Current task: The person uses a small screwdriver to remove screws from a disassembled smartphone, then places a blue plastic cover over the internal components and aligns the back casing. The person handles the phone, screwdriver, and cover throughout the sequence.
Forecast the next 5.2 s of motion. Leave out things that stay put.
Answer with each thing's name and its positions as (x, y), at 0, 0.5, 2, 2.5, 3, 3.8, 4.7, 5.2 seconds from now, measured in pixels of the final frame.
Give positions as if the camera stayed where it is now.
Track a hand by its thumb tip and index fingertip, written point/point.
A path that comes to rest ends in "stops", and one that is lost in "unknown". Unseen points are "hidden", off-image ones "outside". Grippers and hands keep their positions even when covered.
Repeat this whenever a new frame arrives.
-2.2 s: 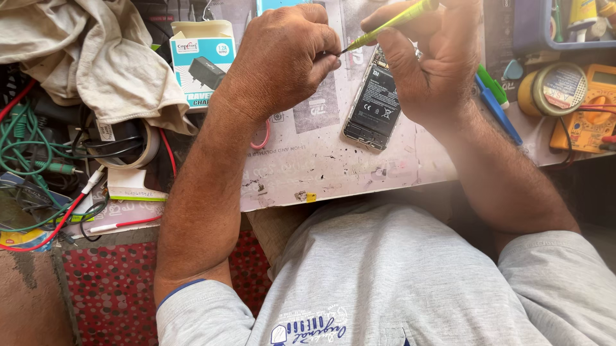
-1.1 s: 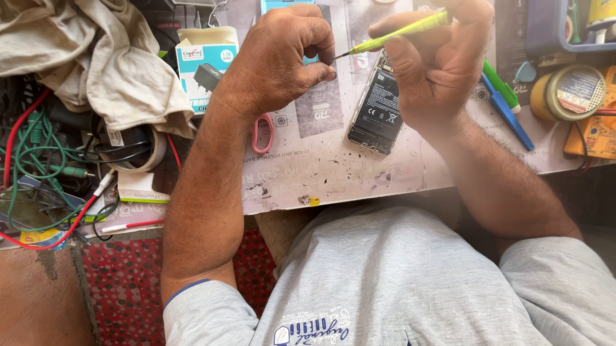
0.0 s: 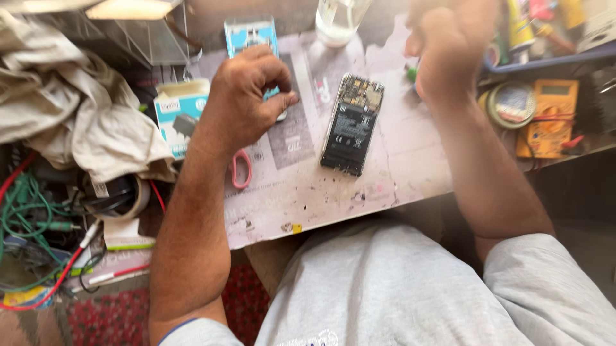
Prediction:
yellow-green small screwdriver: hidden hidden (372, 44) (413, 80) (335, 143) (330, 82) (352, 130) (331, 127)
clear plastic spray bottle: (341, 15) (338, 14) (296, 87) (296, 87) (296, 87) (294, 88) (281, 102) (281, 102)
left hand: (296, 96)/(283, 95) (264, 49)/(249, 52) (271, 78)/(271, 71) (273, 146)/(258, 149) (300, 152)/(284, 156) (315, 147)/(302, 151) (306, 152)/(296, 153) (309, 149)/(298, 152)
right hand: (429, 6)/(421, 11) (335, 17)/outside (381, 46)/(377, 41) (407, 63)/(408, 62) (332, 145)/(346, 123) (319, 108)/(299, 64) (348, 136)/(357, 111) (329, 134)/(340, 101)

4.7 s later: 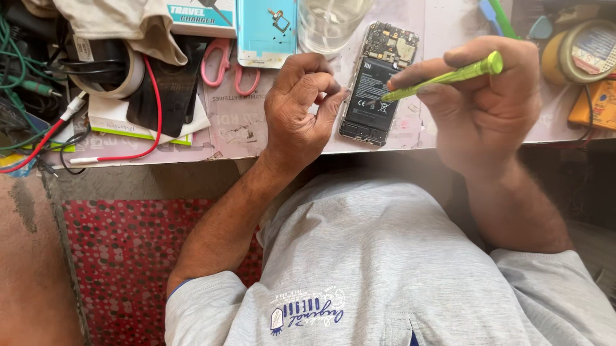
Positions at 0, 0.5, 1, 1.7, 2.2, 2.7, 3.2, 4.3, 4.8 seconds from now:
yellow-green small screwdriver: (438, 81) (408, 69) (405, 73) (444, 58) (490, 19) (492, 6) (485, 3) (459, 1) outside
left hand: (346, 91)/(335, 90) (353, 88)/(339, 89) (354, 87)/(337, 91) (358, 98)/(345, 84) (400, 160)/(393, 80) (401, 153)/(387, 70) (397, 157)/(400, 65) stops
right hand: (428, 88)/(458, 55) (398, 77)/(440, 33) (396, 81)/(438, 45) (435, 60)/(493, 25) (478, 24)/outside (479, 14)/outside (471, 12)/outside (441, 15)/outside (431, 15)/outside

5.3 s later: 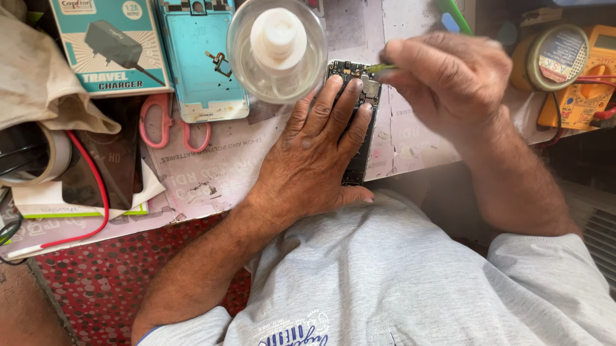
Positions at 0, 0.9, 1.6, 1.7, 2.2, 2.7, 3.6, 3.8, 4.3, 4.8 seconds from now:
yellow-green small screwdriver: (383, 68) (401, 72) (408, 73) (402, 73) (399, 76) (399, 74) (405, 72) (413, 69) (412, 68) (318, 172)
opened smartphone with black battery: (350, 122) (352, 128) (355, 128) (355, 128) (354, 129) (356, 127) (354, 128) (355, 131) (358, 130) (321, 159)
left hand: (373, 206)/(365, 106) (379, 210)/(368, 112) (379, 209)/(370, 112) (378, 208)/(369, 112) (377, 210)/(369, 113) (377, 206)/(362, 114) (371, 199)/(362, 115) (372, 201)/(362, 115) (374, 202)/(363, 117) (260, 186)/(253, 192)
right hand: (382, 73)/(390, 41) (385, 75)/(403, 39) (394, 74)/(404, 45) (403, 74)/(407, 43) (401, 74)/(407, 44) (396, 73)/(402, 44) (394, 72)/(396, 45) (389, 68)/(403, 42) (391, 68)/(410, 43) (332, 169)/(337, 171)

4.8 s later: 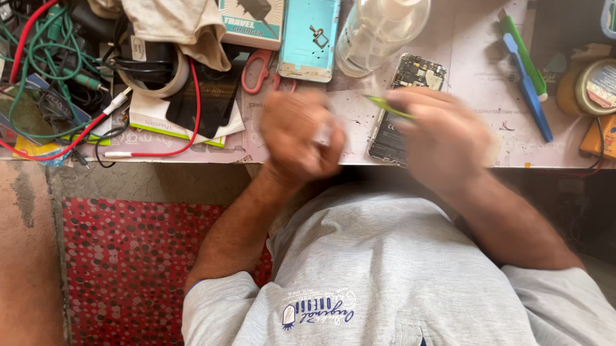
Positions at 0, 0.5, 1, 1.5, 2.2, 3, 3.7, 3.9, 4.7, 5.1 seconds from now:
yellow-green small screwdriver: (397, 110) (330, 64) (332, 71) (388, 110) (389, 110) (419, 114) (445, 142) (451, 143) (462, 144) (473, 141)
left hand: (339, 120)/(330, 125) (289, 79)/(274, 71) (294, 80)/(286, 69) (336, 99)/(327, 79) (336, 99)/(333, 90) (347, 115)/(341, 111) (370, 129)/(365, 128) (376, 137)/(368, 131) (385, 150)/(378, 137) (386, 151)/(381, 140)
right hand: (406, 113)/(418, 104) (340, 76)/(344, 65) (340, 81)/(347, 73) (386, 115)/(413, 104) (392, 112)/(412, 97) (434, 115)/(465, 94) (459, 145)/(493, 127) (465, 150)/(500, 130) (480, 152)/(510, 125) (493, 141)/(525, 114)

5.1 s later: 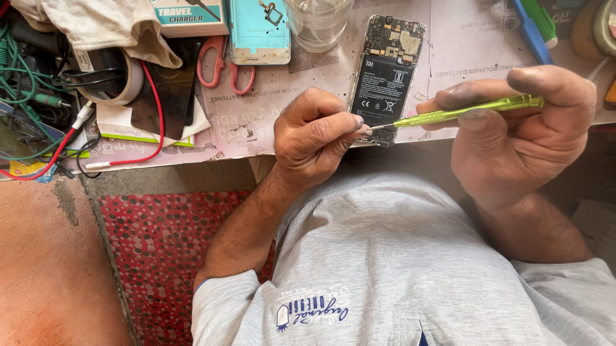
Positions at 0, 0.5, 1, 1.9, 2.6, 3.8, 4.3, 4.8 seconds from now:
yellow-green small screwdriver: (459, 113) (452, 115) (449, 109) (432, 34) (410, 29) (396, 29) (388, 34) (389, 32)
left hand: (368, 134)/(360, 123) (370, 137)/(360, 124) (369, 133)/(360, 124) (382, 139)/(368, 87) (382, 138)/(368, 82) (376, 149)/(373, 81) stops
right hand: (482, 111)/(517, 75) (468, 116)/(507, 80) (464, 110)/(498, 72) (425, 38)/(452, 1) (405, 35)/(423, 4) (386, 31)/outside (391, 37)/outside (387, 33)/(388, 3)

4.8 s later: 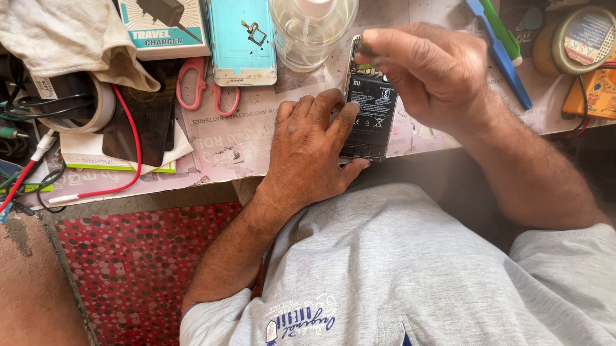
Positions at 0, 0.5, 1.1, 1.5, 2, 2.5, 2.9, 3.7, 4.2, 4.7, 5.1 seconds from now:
yellow-green small screwdriver: (370, 64) (379, 57) (374, 61) (362, 58) (382, 54) (261, 78) (257, 61) (359, 91) (373, 96) (376, 102) (384, 106)
opened smartphone with black battery: (371, 99) (372, 99) (369, 101) (368, 102) (368, 107) (343, 102) stops
left hand: (362, 168)/(355, 106) (363, 168)/(355, 105) (362, 168)/(353, 106) (362, 168)/(352, 106) (364, 166)/(355, 106) (266, 123)/(261, 137) (250, 132)/(252, 137) (304, 111)/(284, 93) (309, 113)/(300, 108) (313, 115)/(304, 114) (320, 115)/(310, 118)
right hand: (367, 64)/(368, 39) (369, 58)/(373, 25) (368, 61)/(369, 27) (364, 59)/(364, 22) (368, 51)/(372, 24) (293, 107)/(282, 108) (278, 71)/(278, 69) (371, 89)/(391, 66) (384, 91)/(404, 68) (385, 102)/(405, 80) (387, 103)/(410, 83)

